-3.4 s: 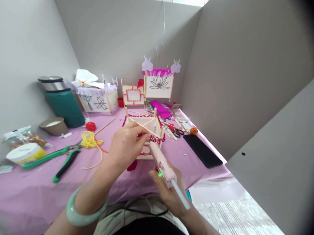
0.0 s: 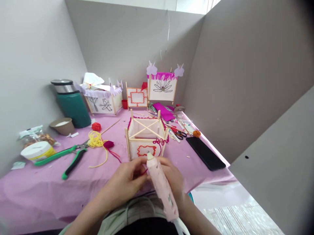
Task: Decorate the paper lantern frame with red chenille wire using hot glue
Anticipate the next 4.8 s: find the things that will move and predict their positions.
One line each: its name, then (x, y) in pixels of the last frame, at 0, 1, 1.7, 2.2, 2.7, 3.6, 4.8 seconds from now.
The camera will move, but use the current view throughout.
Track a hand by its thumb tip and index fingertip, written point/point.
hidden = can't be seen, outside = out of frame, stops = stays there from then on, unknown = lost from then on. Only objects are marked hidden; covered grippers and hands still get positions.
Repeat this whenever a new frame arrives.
pink hot glue gun: (161, 186) (166, 163) (162, 164) (163, 164) (165, 163) (166, 163) (169, 163)
dark red yarn strand: (147, 169) (139, 139) (145, 138) (145, 138) (145, 138) (148, 145) (152, 147)
left hand: (149, 173)/(152, 170) (134, 141)/(135, 138) (141, 140)/(143, 137) (141, 140)/(142, 135) (141, 140)/(142, 138) (146, 152)/(147, 157) (150, 153)/(152, 157)
right hand: (152, 178)/(149, 168) (154, 170)/(155, 169) (151, 171)/(153, 170) (151, 171)/(153, 165) (153, 169)/(155, 164) (154, 170)/(155, 161) (159, 168)/(159, 172)

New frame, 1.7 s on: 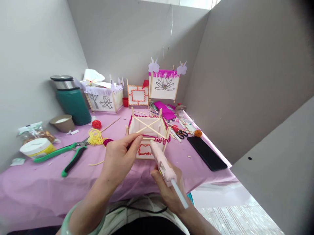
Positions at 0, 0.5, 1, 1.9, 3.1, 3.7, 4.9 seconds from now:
pink hot glue gun: (163, 163) (164, 163) (166, 163) (167, 162) (171, 162) (170, 162) (163, 163)
dark red yarn strand: (146, 136) (146, 137) (146, 137) (149, 144) (152, 146) (153, 146) (149, 140)
left hand: (142, 138)/(144, 136) (141, 138)/(143, 134) (142, 138)/(143, 136) (146, 151)/(148, 156) (151, 152)/(153, 156) (152, 152)/(153, 155) (144, 142)/(147, 140)
right hand: (152, 170)/(154, 170) (152, 170)/(154, 164) (154, 169)/(155, 163) (155, 169)/(156, 160) (160, 168)/(160, 171) (159, 168)/(159, 171) (152, 169)/(155, 170)

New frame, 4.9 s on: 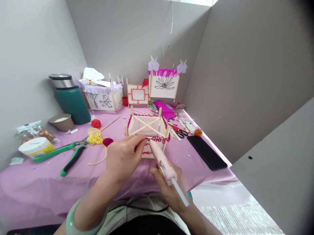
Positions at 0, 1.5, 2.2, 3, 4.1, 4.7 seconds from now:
pink hot glue gun: (163, 163) (163, 168) (162, 165) (162, 166) (157, 161) (160, 162)
left hand: (144, 141)/(147, 139) (150, 132)/(153, 134) (150, 133)/(153, 134) (145, 139)/(144, 143) (140, 140)/(141, 143) (140, 140)/(141, 142)
right hand: (152, 168)/(155, 169) (154, 174)/(158, 174) (153, 169)/(158, 172) (151, 171)/(156, 172) (146, 168)/(148, 164) (148, 167)/(151, 161)

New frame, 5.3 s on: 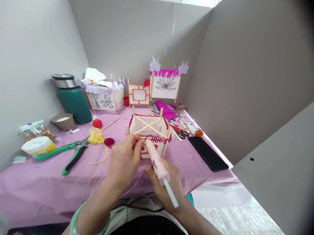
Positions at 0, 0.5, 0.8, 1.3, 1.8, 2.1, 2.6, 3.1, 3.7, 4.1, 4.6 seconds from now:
pink hot glue gun: (157, 163) (160, 165) (163, 164) (164, 162) (166, 166) (162, 163) (162, 161) (167, 162) (164, 160) (166, 165) (163, 163)
dark red yarn strand: (148, 137) (147, 138) (148, 141) (149, 143) (150, 142) (149, 143) (149, 143) (150, 143) (146, 146) (146, 144) (147, 137)
left hand: (143, 140)/(143, 143) (143, 141)/(144, 143) (144, 144)/(146, 147) (148, 147)/(150, 149) (148, 147)/(151, 149) (147, 147)/(151, 148) (147, 148)/(152, 148) (147, 147)/(149, 148) (144, 153)/(143, 151) (139, 144)/(143, 142) (145, 132)/(147, 135)
right hand: (146, 167)/(149, 165) (149, 170)/(151, 163) (151, 168)/(152, 159) (152, 167)/(153, 155) (154, 170)/(155, 169) (151, 169)/(152, 165) (150, 168)/(152, 165) (154, 169)/(155, 167) (152, 167)/(154, 166) (153, 171)/(156, 172) (151, 169)/(154, 167)

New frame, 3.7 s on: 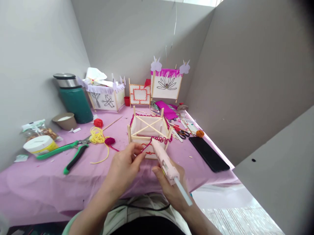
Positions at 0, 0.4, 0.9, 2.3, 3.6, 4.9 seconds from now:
pink hot glue gun: (165, 161) (167, 165) (164, 163) (160, 164) (159, 164) (159, 163)
dark red yarn strand: (147, 146) (147, 144) (149, 137) (151, 136) (146, 136) (146, 139)
left hand: (145, 153)/(144, 151) (140, 144)/(144, 142) (146, 132)/(149, 135) (149, 130)/(153, 136) (142, 140)/(144, 138) (145, 144)/(148, 143)
right hand: (153, 168)/(155, 166) (154, 171)/(158, 172) (152, 169)/(155, 168) (151, 168)/(155, 171) (147, 169)/(151, 168) (148, 169)/(149, 164)

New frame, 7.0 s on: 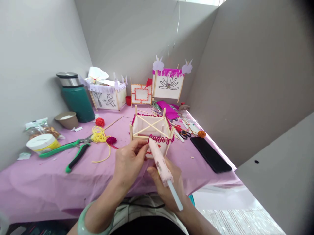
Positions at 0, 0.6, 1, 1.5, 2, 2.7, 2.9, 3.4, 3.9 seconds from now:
pink hot glue gun: (160, 163) (161, 167) (159, 165) (156, 162) (159, 163) (155, 163) (158, 163) (152, 162) (159, 166)
dark red yarn strand: (149, 142) (145, 151) (144, 142) (143, 142) (144, 142) (142, 142) (144, 142) (141, 141) (144, 139)
left hand: (148, 145)/(150, 143) (141, 156)/(141, 158) (139, 143)/(142, 139) (138, 144)/(142, 141) (138, 143)/(143, 140) (138, 143)/(142, 141) (138, 143)/(142, 140) (138, 143)/(141, 141) (139, 138)/(142, 136)
right hand: (150, 168)/(152, 164) (149, 173)/(152, 172) (148, 170)/(152, 172) (145, 167)/(151, 170) (147, 167)/(152, 171) (144, 167)/(149, 170) (146, 167)/(152, 169) (141, 167)/(147, 168) (148, 169)/(153, 173)

